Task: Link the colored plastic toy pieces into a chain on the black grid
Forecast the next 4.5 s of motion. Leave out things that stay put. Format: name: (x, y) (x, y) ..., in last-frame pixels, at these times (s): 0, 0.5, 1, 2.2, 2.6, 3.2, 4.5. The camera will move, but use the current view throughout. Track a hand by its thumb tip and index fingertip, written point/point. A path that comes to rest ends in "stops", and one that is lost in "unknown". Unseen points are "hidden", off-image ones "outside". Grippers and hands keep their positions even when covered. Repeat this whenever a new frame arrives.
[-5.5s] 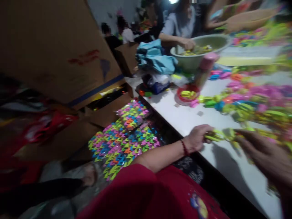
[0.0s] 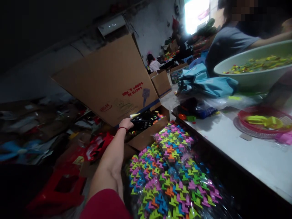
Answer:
stack of black plastic grids: (144, 120) (124, 114) (150, 123) outside outside outside outside
left hand: (133, 127)/(133, 121) (121, 126)/(120, 125) (145, 145)/(147, 138) (271, 148)/(261, 148) (266, 147)/(263, 148) (233, 135)/(233, 134) outside

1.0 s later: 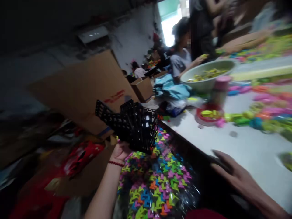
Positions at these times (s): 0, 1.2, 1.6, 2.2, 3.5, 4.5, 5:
stack of black plastic grids: (133, 125) (237, 146) (240, 152) (249, 156) (263, 157) (258, 143) (256, 136)
left hand: (129, 143)/(131, 137) (215, 134)/(212, 136) (213, 134)/(212, 135) (194, 128)/(194, 127) (246, 143)/(251, 151) unknown

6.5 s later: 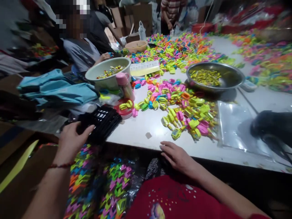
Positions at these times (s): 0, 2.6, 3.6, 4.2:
single black plastic grid: hidden (136, 124) (158, 141) (158, 142)
yellow-green toy piece: hidden hidden (173, 129) (162, 120)
left hand: (95, 126)/(85, 125) (149, 141)/(145, 139) (160, 139)/(157, 132) (155, 140)/(156, 135)
right hand: (164, 154)/(158, 148) (180, 139)/(180, 143) (167, 137)/(169, 138) (154, 130)/(156, 130)

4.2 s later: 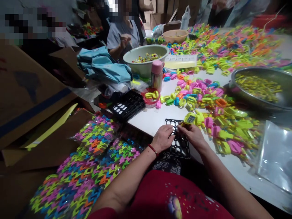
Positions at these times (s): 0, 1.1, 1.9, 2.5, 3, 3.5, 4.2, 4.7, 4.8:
yellow-green toy piece: (189, 119) (169, 112) (169, 111) (169, 114) (169, 115) (168, 115) (167, 113) (168, 111) (170, 112)
yellow-green toy piece: hidden hidden hidden hidden (200, 120) (187, 113) (177, 113) (179, 112) (181, 113)
left hand: (174, 136)/(176, 131) (174, 134)/(176, 133) (168, 120)/(169, 120) (169, 120)/(170, 121) unknown
right hand: (178, 126)/(178, 126) (169, 119)/(170, 115) unknown

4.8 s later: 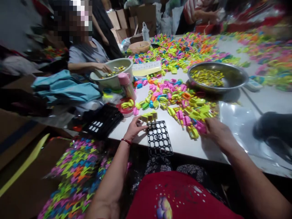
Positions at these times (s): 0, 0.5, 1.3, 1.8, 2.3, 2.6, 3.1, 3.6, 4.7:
yellow-green toy piece: (204, 114) (167, 114) (162, 117) (160, 116) (160, 115) (160, 115) (160, 114) (162, 113) (163, 112)
pink toy piece: hidden hidden hidden (179, 114) (177, 115) (176, 112) (168, 113) hidden (150, 120)
left hand: (146, 126)/(143, 117) (154, 122)/(156, 110) (152, 123)/(156, 113) (152, 122)/(155, 109) (161, 142)/(163, 134) (157, 132)/(159, 125) (158, 120)/(161, 110) (158, 120)/(161, 110) (154, 138)/(155, 140)
right hand: (201, 124)/(201, 124) (158, 121)/(158, 119) (160, 123)/(158, 123) (162, 123)/(158, 120) (182, 122)/(181, 120) (170, 119)/(171, 119) (166, 121)/(165, 122) (164, 122)/(161, 120) (149, 127)/(149, 127)

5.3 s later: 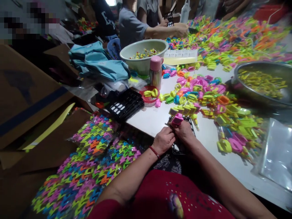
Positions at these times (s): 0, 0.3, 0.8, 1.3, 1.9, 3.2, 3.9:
yellow-green toy piece: (193, 109) (192, 109) (195, 108) (192, 109) (190, 109) (187, 107) (189, 113)
pink toy piece: (177, 120) (177, 119) (174, 118) (173, 117) (173, 119) (170, 117) (170, 121)
yellow-green toy piece: hidden hidden hidden (196, 118) (180, 117) (176, 114) (177, 119)
left hand: (176, 136)/(175, 139) (176, 137)/(175, 139) (172, 129)/(172, 126) (171, 124)/(173, 124) (171, 125)/(174, 124) (170, 124)/(172, 123) (169, 127)/(172, 128)
right hand: (172, 123)/(172, 126) (172, 124)/(172, 125) (194, 121)/(196, 120) (188, 126)/(187, 124) (179, 124)/(176, 124) unknown

